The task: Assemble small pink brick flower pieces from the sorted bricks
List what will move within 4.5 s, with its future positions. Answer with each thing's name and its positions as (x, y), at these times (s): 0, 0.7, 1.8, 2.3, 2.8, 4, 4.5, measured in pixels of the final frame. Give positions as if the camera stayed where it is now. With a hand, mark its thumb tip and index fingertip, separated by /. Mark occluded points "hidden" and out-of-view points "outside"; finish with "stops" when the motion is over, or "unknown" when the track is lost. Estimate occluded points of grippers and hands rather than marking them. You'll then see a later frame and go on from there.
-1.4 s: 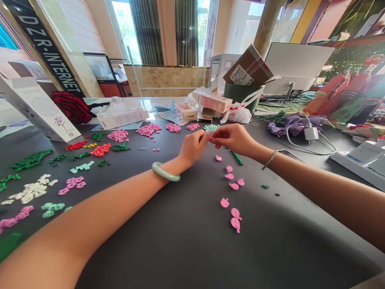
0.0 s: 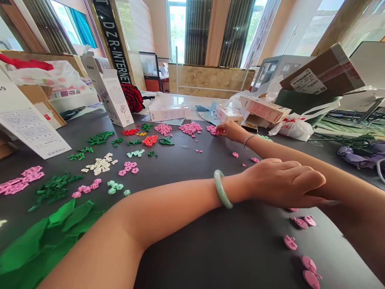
small pink brick flower piece: hidden hidden hidden hidden (197, 127) (255, 133) (248, 128)
small pink brick: (217, 131) (215, 147) (216, 150) stops
left hand: (334, 207)/(303, 189) (366, 249)/(330, 230) (349, 249)/(332, 231) (339, 246)/(322, 221) unknown
right hand: (218, 134)/(215, 135) (215, 147)/(214, 149) (200, 134)/(199, 135) (198, 129)/(195, 127) (199, 129)/(196, 130) (258, 135)/(255, 137) (248, 134)/(244, 135)

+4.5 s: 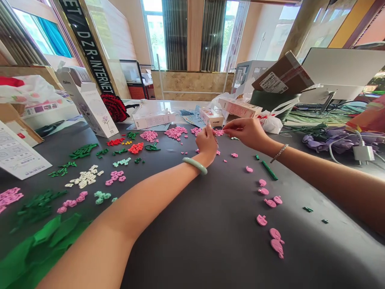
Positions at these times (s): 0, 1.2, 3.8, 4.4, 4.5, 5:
small pink brick flower piece: (223, 128) (219, 131) (230, 152) stops
small pink brick flower assembly: hidden hidden (199, 150) (200, 150) (202, 146) (211, 132)
left hand: (207, 122)/(214, 136) (216, 121)/(217, 138) (206, 147)/(193, 144) (202, 152)/(194, 149) (204, 149)/(195, 147) (216, 127)/(211, 137)
right hand: (224, 133)/(221, 134) (221, 130)/(220, 136) (227, 148)/(228, 153) (226, 147)/(227, 152) (227, 147)/(227, 151) (221, 141)/(224, 139)

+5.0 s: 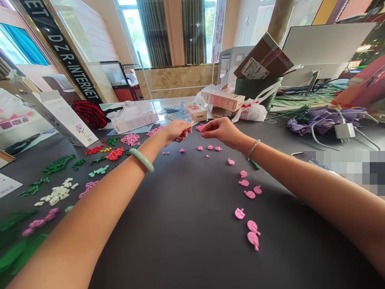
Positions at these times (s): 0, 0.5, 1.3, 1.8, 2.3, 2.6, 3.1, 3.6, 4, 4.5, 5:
small pink brick flower assembly: (190, 128) (197, 128) (202, 127) stops
left hand: (194, 123)/(190, 134) (197, 130)/(197, 129) (204, 123)/(199, 125) (203, 122)/(198, 125) (203, 123)/(199, 126) (203, 122)/(198, 124) (204, 122)/(201, 130) (201, 119)/(200, 135) (202, 122)/(200, 135) (201, 123)/(202, 134) (201, 122)/(202, 132)
right hand: (200, 137)/(202, 134) (200, 137)/(200, 131) (202, 129)/(208, 126) (199, 129)/(206, 128) (201, 129)/(210, 124) (200, 129)/(204, 126) (201, 128)/(202, 126) (202, 130)/(200, 129) (205, 132)/(202, 130) (203, 130)/(202, 131) (202, 129)/(201, 131)

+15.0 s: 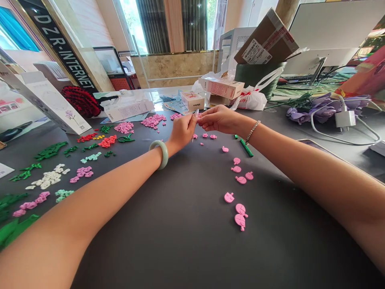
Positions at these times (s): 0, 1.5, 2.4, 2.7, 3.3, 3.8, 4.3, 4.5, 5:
small pink brick flower assembly: (198, 118) (208, 131) stops
tiny pink brick: hidden hidden hidden hidden hidden (175, 120) (191, 120) (205, 123) (228, 161)
left hand: (198, 113)/(191, 131) (166, 99)/(170, 113) (156, 121)/(163, 117) (167, 124)/(167, 119) (170, 128)/(170, 122) (171, 134)/(174, 126) (178, 133)/(180, 126) (179, 124)/(180, 123) (183, 129)/(180, 134)
right hand: (194, 123)/(198, 121) (212, 130)/(209, 133) (215, 127)/(212, 132) (214, 128)/(211, 133) (203, 126)/(199, 132) (177, 123)/(175, 124) (194, 120)/(192, 123) (209, 124)/(205, 128) (236, 162)/(229, 168)

